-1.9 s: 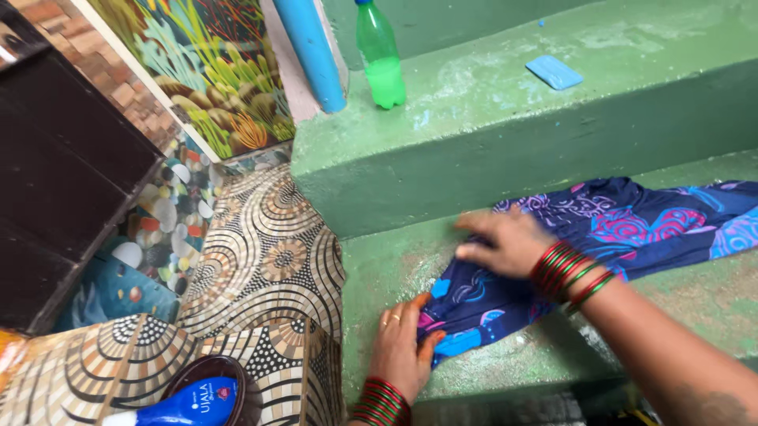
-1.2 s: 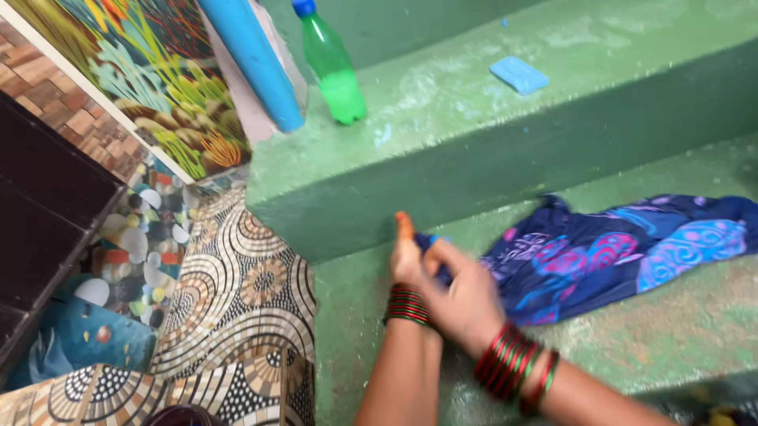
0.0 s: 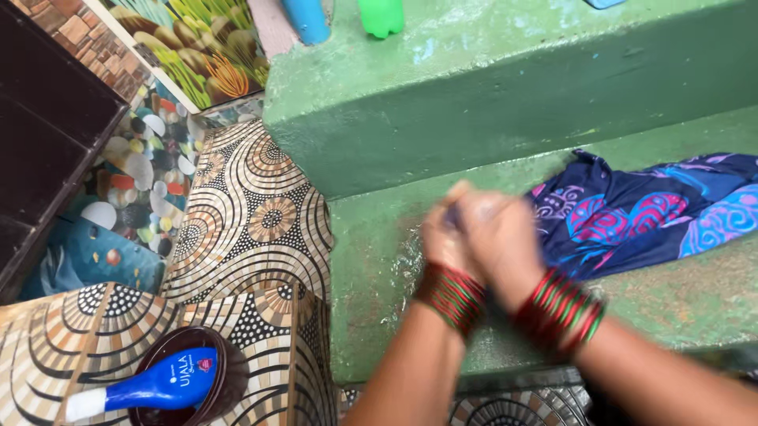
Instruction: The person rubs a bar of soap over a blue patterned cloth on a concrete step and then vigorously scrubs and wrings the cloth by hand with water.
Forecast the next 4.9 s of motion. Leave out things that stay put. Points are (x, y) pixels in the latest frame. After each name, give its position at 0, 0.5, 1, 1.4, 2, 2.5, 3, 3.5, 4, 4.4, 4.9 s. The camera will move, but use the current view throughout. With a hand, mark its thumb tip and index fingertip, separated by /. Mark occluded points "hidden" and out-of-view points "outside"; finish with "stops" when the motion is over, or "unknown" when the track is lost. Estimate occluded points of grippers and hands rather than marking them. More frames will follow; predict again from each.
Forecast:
navy cloth with blue and pink patterns: (616, 219) (580, 191) (497, 152) (473, 173) (562, 198) (553, 244) (526, 241) (556, 182) (617, 63) (575, 140) (569, 200)
left hand: (464, 200)/(478, 212) (380, 216)/(424, 199) (413, 147)/(421, 144) (492, 123)/(512, 151) (497, 20)/(537, 37) (480, 27)/(497, 56) (406, 43)/(430, 44) (541, 68)/(544, 74) outside (600, 156)/(580, 130) (462, 68)/(466, 99)
right hand: (472, 187)/(481, 219) (443, 170)/(433, 175) (525, 158)/(515, 139) (508, 99)/(529, 155) outside/(533, 8) outside/(518, 56) (419, 34)/(453, 88) outside/(532, 46) outside (535, 84)/(517, 76) (541, 127)/(530, 116)

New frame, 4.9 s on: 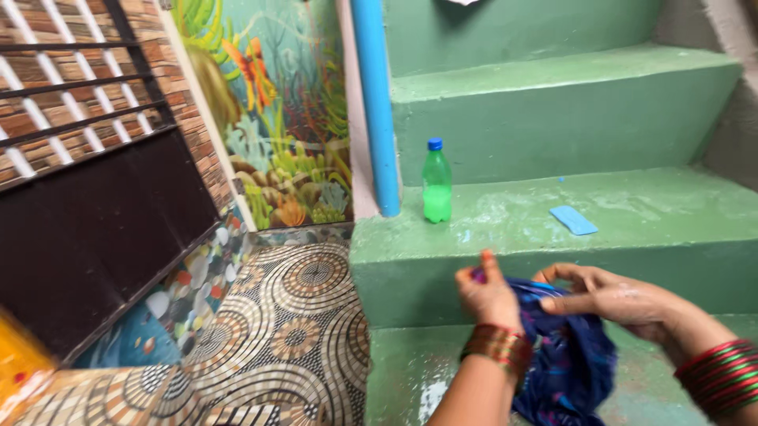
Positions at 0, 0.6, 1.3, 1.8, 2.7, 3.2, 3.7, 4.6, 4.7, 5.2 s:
navy cloth with blue and pink patterns: (563, 353) (574, 411) (552, 407) (574, 414) (542, 342) (543, 398) (521, 275) (556, 416) (576, 371) (567, 404)
left hand: (489, 250)/(489, 268) (516, 247)/(549, 251) (530, 255)/(542, 263) (544, 267)/(558, 274) (476, 232)/(494, 239) (502, 255)/(526, 279) (524, 259)/(533, 269) (515, 268)/(534, 287) (541, 275)/(550, 285) (530, 254)/(536, 263)
right hand: (543, 299)/(534, 289) (515, 293)/(520, 313) (538, 266)/(540, 292) (544, 264)/(546, 275) (510, 307)/(503, 258) (516, 275)/(520, 284) (548, 256)/(560, 272) (527, 275)/(535, 290) (545, 256)/(551, 280) (541, 258)/(547, 282)

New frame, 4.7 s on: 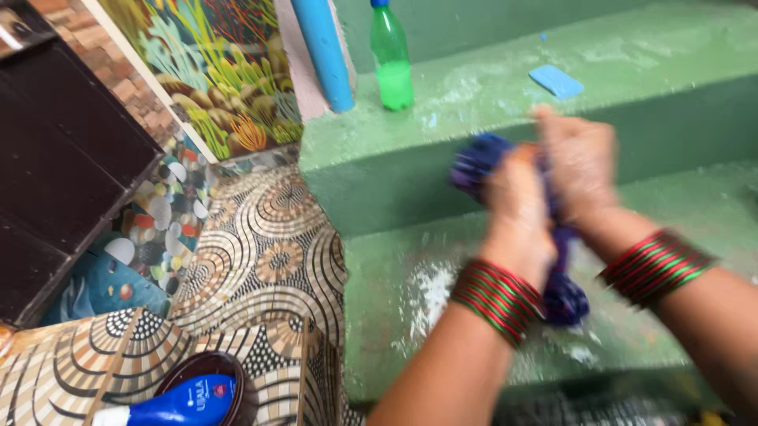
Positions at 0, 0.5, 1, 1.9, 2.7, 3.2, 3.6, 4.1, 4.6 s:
navy cloth with blue and pink patterns: (559, 248) (548, 282) (523, 149) (417, 222) (462, 233) (439, 220) (424, 227) (477, 225) (511, 208)
left hand: (522, 150)/(533, 159) (508, 125)/(515, 134) (430, 89)/(454, 73) (463, 128)/(500, 151) (516, 145)/(541, 157) (498, 132)/(509, 149) (488, 147)/(500, 169) (526, 137)/(549, 163) (471, 116)/(503, 120)
right hand: (527, 126)/(534, 155) (522, 128)/(529, 158) (532, 66)/(513, 111) (477, 177)/(489, 169) (528, 136)/(537, 156) (514, 134)/(524, 180) (496, 156)/(503, 190) (544, 107)/(558, 154) (515, 75)/(496, 102)

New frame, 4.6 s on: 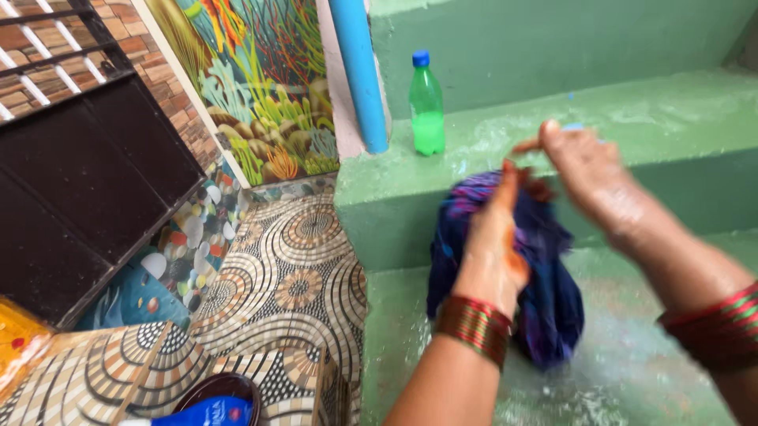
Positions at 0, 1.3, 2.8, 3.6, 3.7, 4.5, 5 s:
navy cloth with blue and pink patterns: (535, 254) (468, 269) (465, 266) (466, 237) (506, 233) (474, 268) (461, 266)
left hand: (501, 166)/(531, 171) (530, 215)/(541, 229) (520, 199)/(540, 210) (518, 191)/(524, 183) (493, 185)/(503, 187) (506, 215)/(529, 228) (514, 227)/(526, 245)
right hand: (545, 133)/(524, 154) (544, 192)/(550, 211) (534, 193)/(548, 220) (571, 151)/(539, 181) (561, 167)/(536, 191) (524, 227)/(528, 224) (520, 224)/(530, 241)

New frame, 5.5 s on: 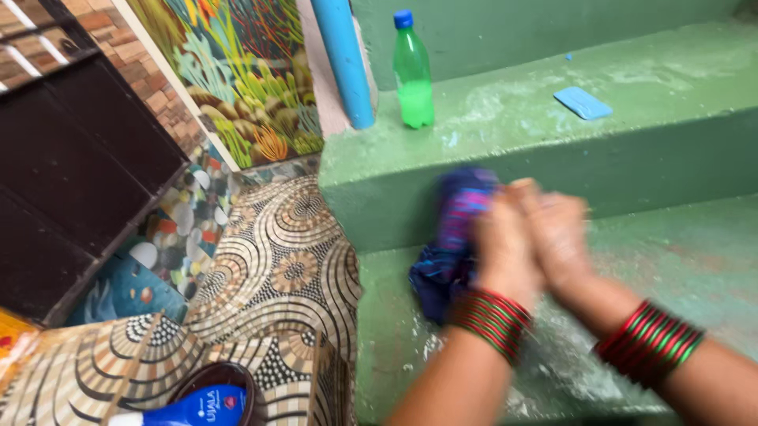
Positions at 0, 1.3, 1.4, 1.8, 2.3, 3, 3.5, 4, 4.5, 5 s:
navy cloth with blue and pink patterns: (452, 243) (458, 240) (435, 222) (440, 220) (498, 247) (453, 213) (453, 261) (457, 248) (490, 266) (455, 249)
left hand: (504, 193)/(516, 216) (524, 177)/(536, 199) (520, 172)/(532, 190) (504, 176)/(522, 191) (527, 174)/(545, 196) (487, 152)/(501, 183) (492, 184)/(528, 188) (507, 181)/(526, 197) (490, 176)/(513, 186) (506, 173)/(539, 186)
right hand: (525, 198)/(533, 230) (536, 196)/(530, 214) (519, 203)/(510, 224) (518, 200)/(527, 220) (552, 178)/(560, 195) (518, 192)/(493, 199) (530, 161)/(529, 184) (536, 174)/(545, 208) (551, 158)/(559, 203) (527, 174)/(536, 207)

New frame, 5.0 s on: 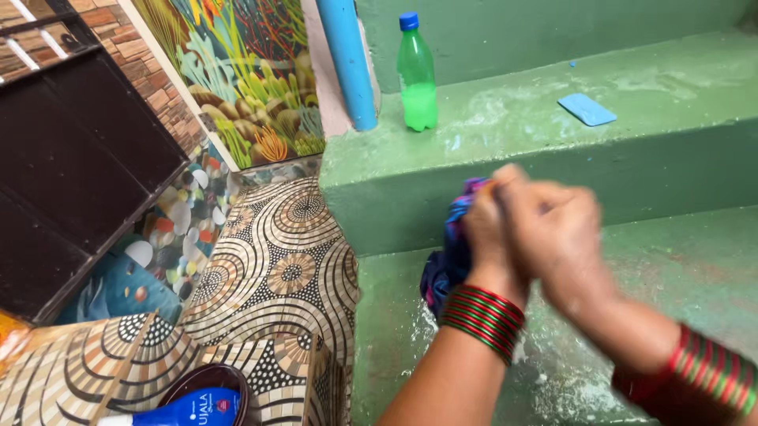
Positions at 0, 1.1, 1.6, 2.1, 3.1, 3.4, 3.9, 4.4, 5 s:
navy cloth with blue and pink patterns: (452, 248) (534, 181) (486, 245) (449, 252) (482, 242) (496, 258) (468, 242) (454, 232) (480, 243)
left hand: (505, 172)/(539, 186) (467, 186)/(482, 178) (528, 182)/(546, 194) (506, 182)/(517, 194) (532, 178)/(554, 194) (534, 187)/(559, 203) (517, 176)/(531, 190) (499, 173)/(516, 187) (521, 179)/(545, 193)
right hand: (527, 173)/(535, 207) (553, 194)/(536, 162) (537, 170)/(545, 208) (510, 196)/(518, 228) (544, 158)/(552, 198) (546, 161)/(553, 203) (527, 174)/(533, 202) (504, 193)/(512, 213) (540, 167)/(547, 202)

